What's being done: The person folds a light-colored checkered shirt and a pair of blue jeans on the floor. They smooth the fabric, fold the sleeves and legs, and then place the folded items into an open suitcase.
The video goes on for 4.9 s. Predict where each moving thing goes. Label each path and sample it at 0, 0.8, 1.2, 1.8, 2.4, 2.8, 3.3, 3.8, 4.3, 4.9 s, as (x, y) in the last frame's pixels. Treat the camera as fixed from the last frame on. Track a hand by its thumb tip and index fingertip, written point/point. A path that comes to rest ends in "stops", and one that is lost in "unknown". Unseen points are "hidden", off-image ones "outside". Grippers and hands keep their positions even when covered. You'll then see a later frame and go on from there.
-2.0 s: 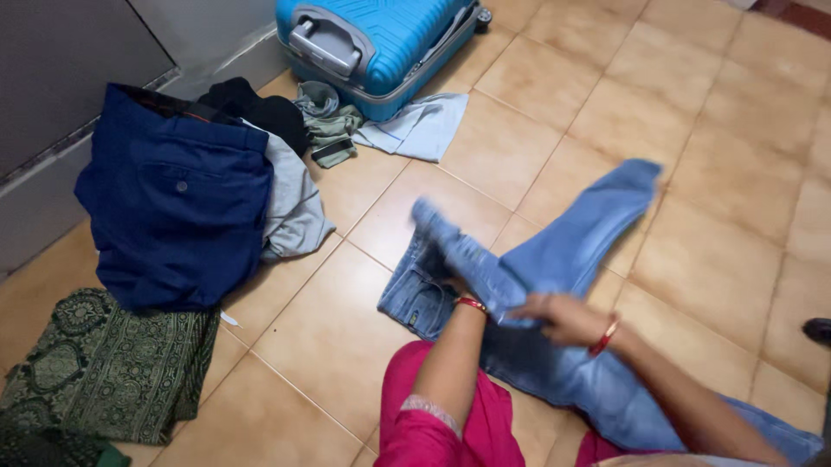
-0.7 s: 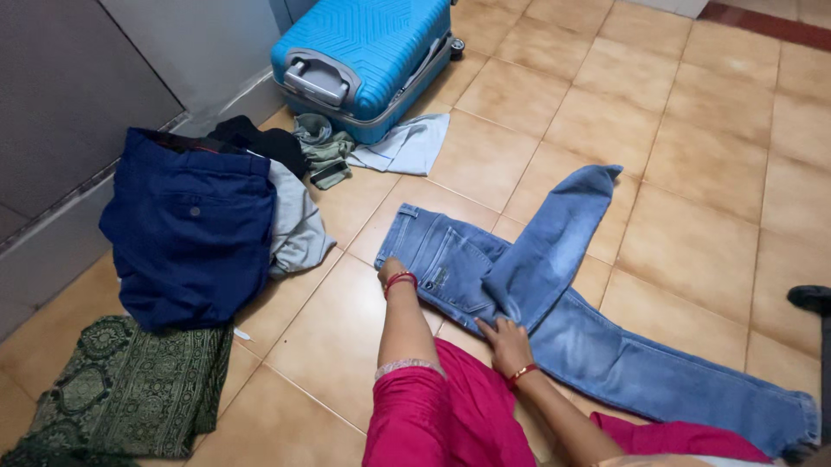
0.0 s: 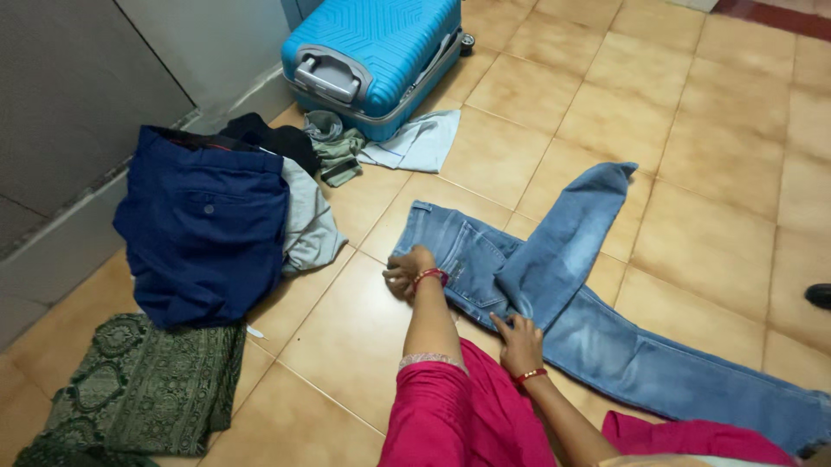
blue jeans: (552, 305) (508, 296) (507, 298) (512, 288) (503, 303) (520, 299) (519, 302) (511, 312) (513, 315) (521, 315)
left hand: (413, 253)/(392, 264) (407, 217)/(356, 216) (458, 237)/(417, 231) (451, 232)/(426, 243) (552, 340)/(529, 287) (548, 327)/(520, 277) (545, 326)/(517, 274) (562, 374)/(558, 336) (558, 367)/(561, 345) (562, 377)/(568, 345)
right hand: (510, 341)/(492, 314) (466, 331)/(449, 308) (539, 248)/(541, 237) (659, 302)/(645, 295) (689, 402)/(698, 406) (725, 341)/(736, 351) (764, 318)/(775, 309) (744, 396)/(733, 408) (723, 395)/(717, 408) (806, 387)/(798, 394)

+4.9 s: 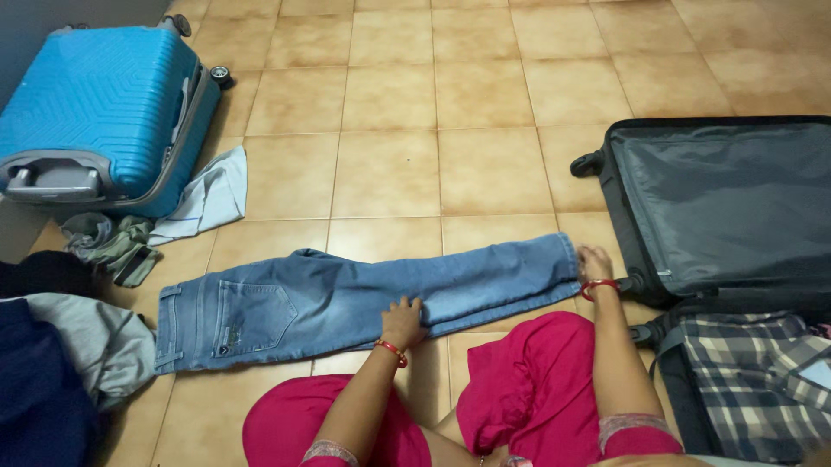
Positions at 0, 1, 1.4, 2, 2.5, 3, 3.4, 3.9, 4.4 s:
blue jeans: (366, 302) (366, 307) (377, 293) (386, 294) (382, 292) (396, 295) (400, 292) (393, 296) (389, 299)
left hand: (423, 333)/(417, 303) (415, 347)/(414, 332) (408, 309)/(396, 300) (332, 252)/(315, 240) (355, 256)/(332, 237) (435, 306)/(433, 276) (511, 306)/(509, 278) (500, 340)/(503, 312) (357, 312)/(345, 315)
right hand: (576, 237)/(576, 244) (558, 276)/(568, 274) (579, 261)/(591, 256) (555, 262)/(552, 234) (567, 248)/(605, 239) (599, 234)/(606, 225) (470, 247)/(466, 222) (527, 247)/(524, 244) (499, 295)/(499, 294)

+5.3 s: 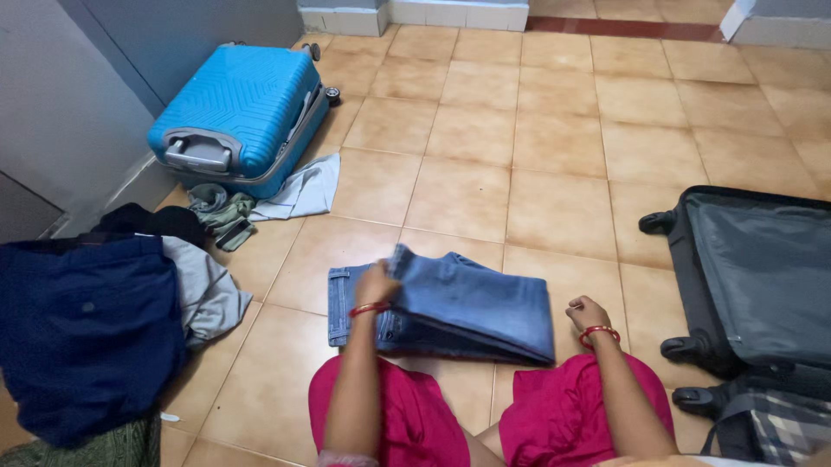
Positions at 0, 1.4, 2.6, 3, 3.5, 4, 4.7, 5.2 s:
blue jeans: (448, 306) (467, 298) (486, 305) (484, 302) (482, 304) (490, 305) (502, 296) (586, 298)
left hand: (392, 282)/(385, 271) (466, 357)/(461, 297) (534, 369)/(526, 327) (546, 373)/(545, 341) (486, 340)/(477, 329) (461, 300)/(422, 289) (481, 287)/(483, 291) (597, 317)/(584, 291)
right hand: (563, 305)/(568, 298) (549, 275)/(543, 275) (429, 325)/(434, 314) (485, 328)/(493, 299) (487, 345)/(489, 307) (485, 336)/(500, 301) (528, 310)/(532, 305) (613, 307)/(581, 294)

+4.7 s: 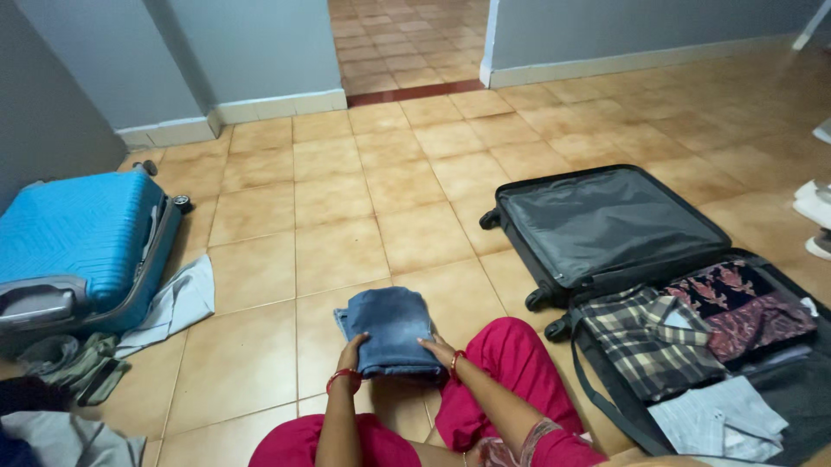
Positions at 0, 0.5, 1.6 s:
blue jeans: (390, 332) (439, 301) (537, 334)
left hand: (366, 331)/(372, 335) (446, 310)/(434, 296) (526, 308)/(512, 314)
right hand: (413, 333)/(419, 329) (461, 299)/(439, 300) (527, 294)/(564, 272)

